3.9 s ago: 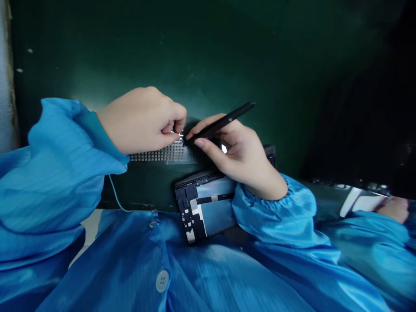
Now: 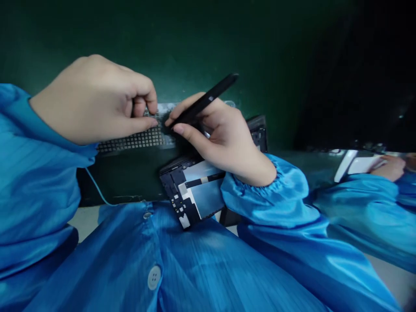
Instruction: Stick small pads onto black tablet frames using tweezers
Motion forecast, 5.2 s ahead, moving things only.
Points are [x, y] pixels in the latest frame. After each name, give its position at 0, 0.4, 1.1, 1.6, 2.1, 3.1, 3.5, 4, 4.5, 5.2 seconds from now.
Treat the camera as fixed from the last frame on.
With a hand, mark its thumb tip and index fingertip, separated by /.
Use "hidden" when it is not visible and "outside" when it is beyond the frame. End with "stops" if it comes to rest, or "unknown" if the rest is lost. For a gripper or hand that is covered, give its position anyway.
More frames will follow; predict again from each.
black tweezers: [203, 102] [196, 108] [293, 148] [196, 117] [240, 104] [310, 222] [339, 207] hidden hidden hidden
black tablet frame: [209, 179] [209, 179] [209, 179] [209, 179] [209, 179] [255, 177] hidden hidden hidden hidden
black tablet frame: hidden hidden hidden hidden hidden hidden outside outside outside [220, 176]
left hand: [158, 115]/[144, 114] [173, 114]/[143, 116] unknown
right hand: [168, 134]/[175, 124] [164, 135]/[163, 129] [254, 144]/[258, 139] [168, 139]/[166, 133] [218, 121]/[213, 124] [275, 202]/[271, 202] [285, 178]/[291, 163] unknown

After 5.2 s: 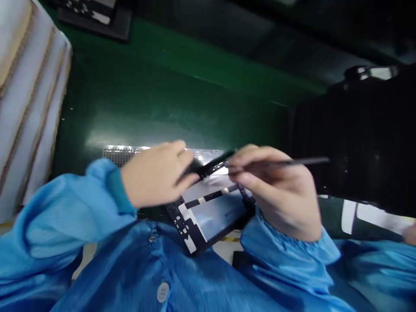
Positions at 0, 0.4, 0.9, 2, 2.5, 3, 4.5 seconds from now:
black tweezers: [276, 163] [188, 138] [211, 156] [184, 140] [221, 190] [221, 169] [234, 153]
left hand: [192, 176]/[188, 172] [158, 155]/[156, 160] [157, 157]/[156, 159] [158, 156]/[156, 157] [161, 154]/[153, 154] [164, 157]/[154, 155] [159, 158]/[150, 153]
right hand: [228, 174]/[230, 166] [169, 153]/[170, 148] [189, 166]/[191, 163] [164, 155]/[170, 150] [204, 191]/[205, 186] [187, 177]/[189, 170] [199, 164]/[202, 159]

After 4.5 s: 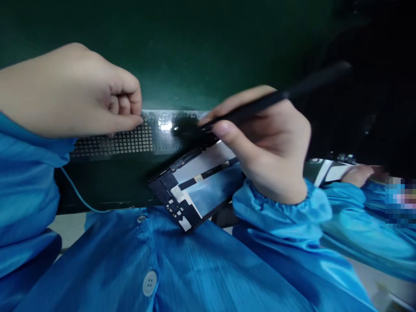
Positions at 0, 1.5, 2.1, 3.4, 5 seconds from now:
black tweezers: [273, 98] [314, 101] [183, 87] [245, 224] hidden
black tablet frame: [200, 178] [200, 178] [200, 178] [239, 175] hidden
left hand: [137, 121]/[123, 115] [136, 115]/[124, 111] [134, 115]/[128, 118] [205, 191]/[214, 149] outside/[215, 29]
right hand: [204, 126]/[207, 117] [230, 114]/[232, 114] [159, 119]/[164, 114] [233, 217]/[235, 215] unknown

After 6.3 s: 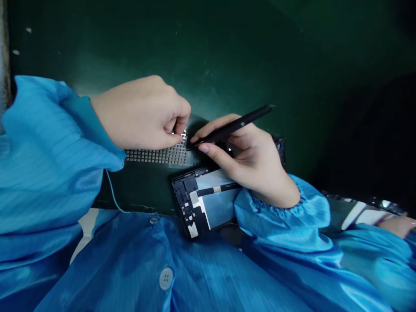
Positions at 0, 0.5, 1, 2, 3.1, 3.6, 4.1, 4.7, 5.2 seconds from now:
black tweezers: [231, 127] [261, 185] [286, 166] [268, 187] [249, 129] [321, 161] [239, 136] [287, 128] [324, 164]
left hand: [169, 135]/[170, 135] [171, 135]/[168, 131] [186, 138]/[168, 126] [185, 140]/[163, 123] [202, 142]/[166, 127] unknown
right hand: [196, 148]/[195, 139] [229, 177]/[238, 171] [214, 167]/[220, 159] [226, 179]/[236, 173] [213, 147]/[212, 144] [274, 153]/[276, 151] [201, 157]/[202, 151] [244, 137]/[240, 138] [278, 151]/[283, 148]

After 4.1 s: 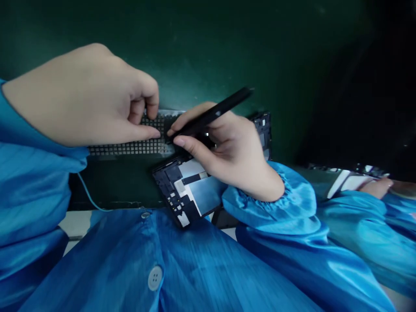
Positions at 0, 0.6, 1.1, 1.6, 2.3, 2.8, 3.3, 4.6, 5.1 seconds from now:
black tweezers: [211, 115] [259, 98] [304, 137] [249, 123] [305, 142] [315, 192] [327, 217] hidden [396, 44]
black tablet frame: [205, 176] [205, 176] [205, 176] [205, 176] [205, 176] [238, 169] hidden hidden hidden
right hand: [173, 145]/[175, 138] [215, 116]/[213, 118] [259, 129]/[264, 125] [195, 142]/[197, 135] [283, 142]/[279, 143] [279, 182]/[286, 181] [290, 196]/[287, 196] unknown

